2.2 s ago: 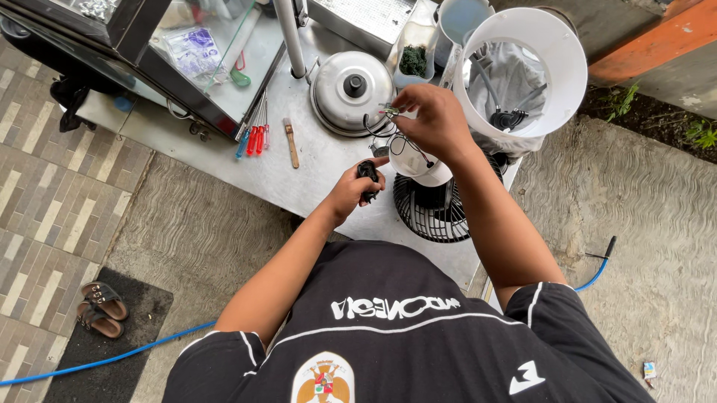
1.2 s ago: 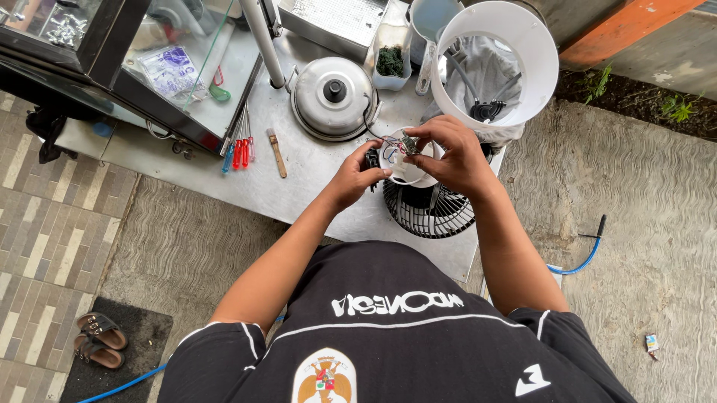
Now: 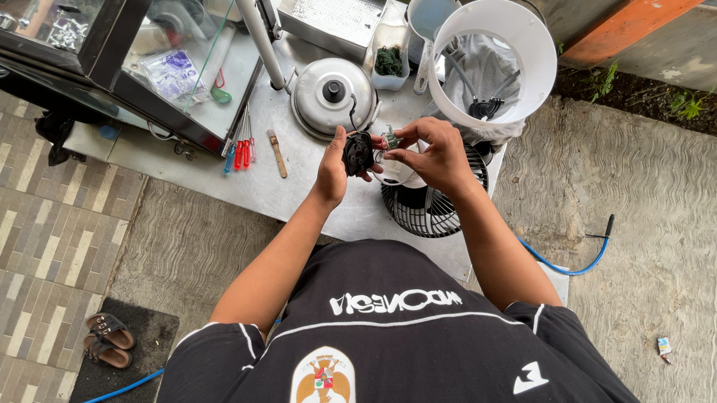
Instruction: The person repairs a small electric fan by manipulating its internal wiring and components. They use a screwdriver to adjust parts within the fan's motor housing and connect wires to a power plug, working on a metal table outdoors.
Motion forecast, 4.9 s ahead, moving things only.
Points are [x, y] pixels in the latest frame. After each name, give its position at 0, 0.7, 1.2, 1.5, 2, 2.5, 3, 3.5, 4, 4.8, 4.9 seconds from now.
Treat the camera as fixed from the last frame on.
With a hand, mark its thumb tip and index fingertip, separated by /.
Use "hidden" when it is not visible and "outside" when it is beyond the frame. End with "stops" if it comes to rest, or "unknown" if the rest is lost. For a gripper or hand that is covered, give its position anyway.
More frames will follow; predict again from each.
small fan with white housing and black grille: [421, 188] [421, 188] [419, 172] [417, 166] [417, 161] stops
black plastic switch panel: [358, 153] [358, 149] [374, 167] [374, 197] [374, 197] [372, 200] [357, 195] [369, 161] [387, 160] [397, 153] [398, 154]
small circuit board with wires: [389, 139] [381, 127] [368, 116] [370, 107] [371, 100] stops
left hand: [336, 128]/[378, 140] [337, 122]/[375, 133] [356, 128]/[365, 126] [374, 157]/[373, 128] [366, 206]/[364, 170] [359, 203]/[362, 184] [355, 207]/[347, 193] [361, 157]/[367, 158] [377, 162]/[380, 150] [386, 154]/[388, 151] [389, 155]/[389, 153]
right hand: [387, 156]/[401, 138] [408, 142]/[397, 117] [398, 178]/[410, 119] [394, 161]/[416, 116] [399, 145]/[419, 105] [410, 139]/[423, 102] stops

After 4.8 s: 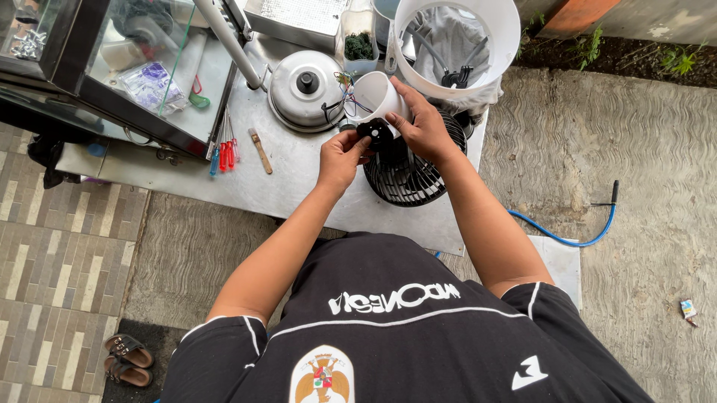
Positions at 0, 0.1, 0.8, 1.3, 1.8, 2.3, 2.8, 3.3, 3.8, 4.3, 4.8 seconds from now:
black plastic switch panel: [375, 134] [377, 135] [378, 128] [380, 128] [380, 127] [380, 127] [378, 124] stops
left hand: [368, 138]/[370, 135] [371, 138]/[372, 138] [372, 133]/[374, 132] [373, 134]/[378, 132] [373, 131]/[379, 132] [370, 128]/[374, 132] [369, 127]/[370, 132] [378, 125]/[362, 96] [377, 116]/[368, 111] stops
right hand: [388, 116]/[394, 79] [388, 117]/[395, 79] [386, 135]/[397, 78] [383, 140]/[398, 79] [384, 136]/[398, 79] [383, 150]/[395, 78] [387, 149]/[394, 74] [386, 148]/[392, 74] [386, 146]/[394, 75] [382, 146]/[389, 79] [380, 144]/[391, 78]

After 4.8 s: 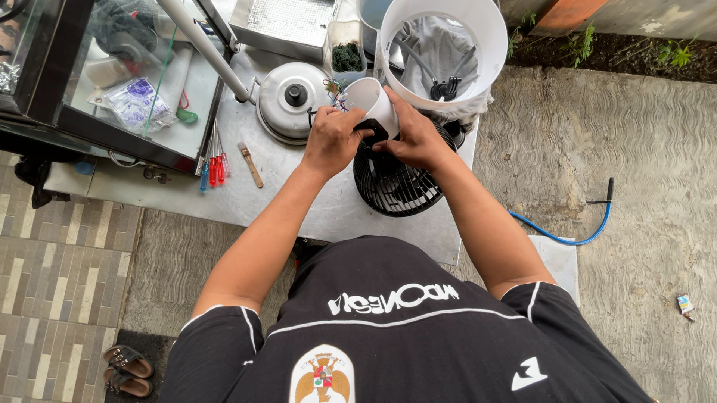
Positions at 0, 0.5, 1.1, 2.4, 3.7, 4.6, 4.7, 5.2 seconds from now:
small fan with white housing and black grille: [387, 146] [387, 147] [387, 145] [384, 156] [358, 179] stops
black plastic switch panel: [372, 132] [376, 128] [374, 130] [370, 143] [349, 159] [352, 152] [355, 154] [358, 166]
small circuit board with wires: [333, 88] [331, 96] [330, 96] [322, 110] stops
left hand: [370, 130]/[364, 118] [378, 129]/[369, 114] [368, 140]/[368, 113] [370, 146]/[359, 134] [341, 172]/[349, 138] [350, 159]/[348, 145] [352, 161]/[350, 146] [345, 142]/[350, 148]
right hand: [377, 153]/[385, 87] [375, 152]/[379, 86] [379, 154]/[375, 89] [379, 162]/[382, 101] [352, 179]/[371, 131] [363, 160]/[381, 137] [356, 167]/[376, 152] [370, 173]/[377, 167]

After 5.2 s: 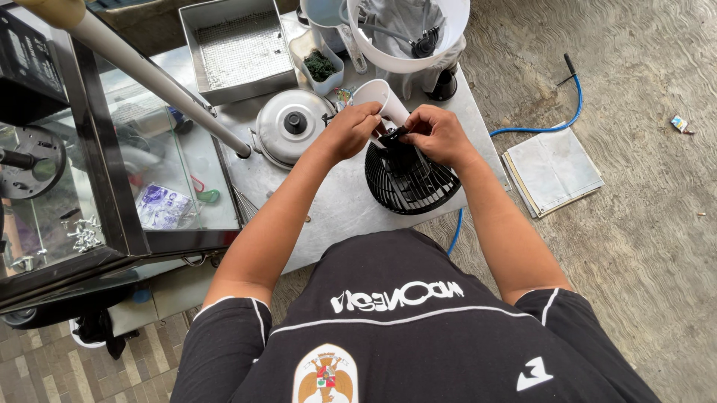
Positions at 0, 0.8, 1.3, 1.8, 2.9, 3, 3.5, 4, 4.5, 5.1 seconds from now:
black plastic switch panel: [393, 135] [386, 125] [388, 124] [386, 124] [384, 125] [382, 126] [389, 132] [388, 135] [394, 143] [397, 141]
left hand: [377, 116]/[381, 122] [388, 132]/[385, 117] [390, 134]/[385, 116] [392, 131]/[384, 114] [390, 132]/[390, 126] [388, 131]/[391, 125] [379, 140]/[387, 117] [375, 140]/[381, 129] [364, 149]/[352, 131] [385, 147]/[390, 135]
right hand: [405, 138]/[409, 129] [404, 126]/[401, 121] [404, 126]/[406, 120] [396, 131]/[405, 88] [383, 131]/[390, 80] [382, 132]/[389, 82] [392, 141]/[392, 81] [393, 152]/[394, 87] [397, 157]/[397, 96] [391, 158]/[396, 92]

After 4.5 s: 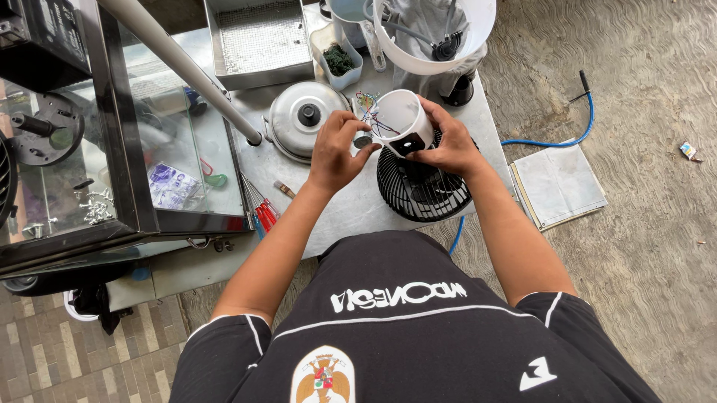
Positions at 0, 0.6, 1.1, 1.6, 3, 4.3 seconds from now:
small circuit board with wires: [364, 103] [364, 105] [357, 110] [352, 113] [353, 116] [345, 120]
left hand: [377, 147]/[367, 128] [398, 147]/[404, 136] [397, 144]/[398, 138] [404, 141]/[395, 145] [391, 149]/[390, 145] [393, 137]/[388, 143]
right hand: [409, 158]/[416, 98] [403, 159]/[415, 94] [395, 157]/[412, 90] [391, 159]/[406, 95] [401, 151]/[405, 99] [395, 156]/[408, 117]

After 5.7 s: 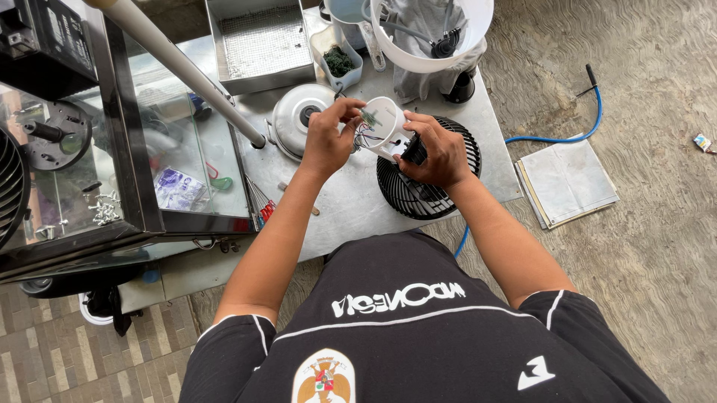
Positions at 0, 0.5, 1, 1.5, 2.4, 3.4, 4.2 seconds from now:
small circuit board with wires: [367, 118] [369, 114] [351, 110] [349, 107] [350, 132] [332, 139] [344, 129]
left hand: [360, 119]/[363, 107] [343, 120]/[361, 108] [332, 136]/[346, 120] [348, 109]/[348, 112] [364, 179]/[355, 157] [340, 135]/[339, 129] [328, 159]/[341, 125]
right hand: [397, 154]/[409, 125] [397, 154]/[410, 126] [397, 155]/[409, 126] [400, 153]/[407, 125] [414, 154]/[422, 127] [399, 156]/[409, 127] [401, 150]/[412, 121]

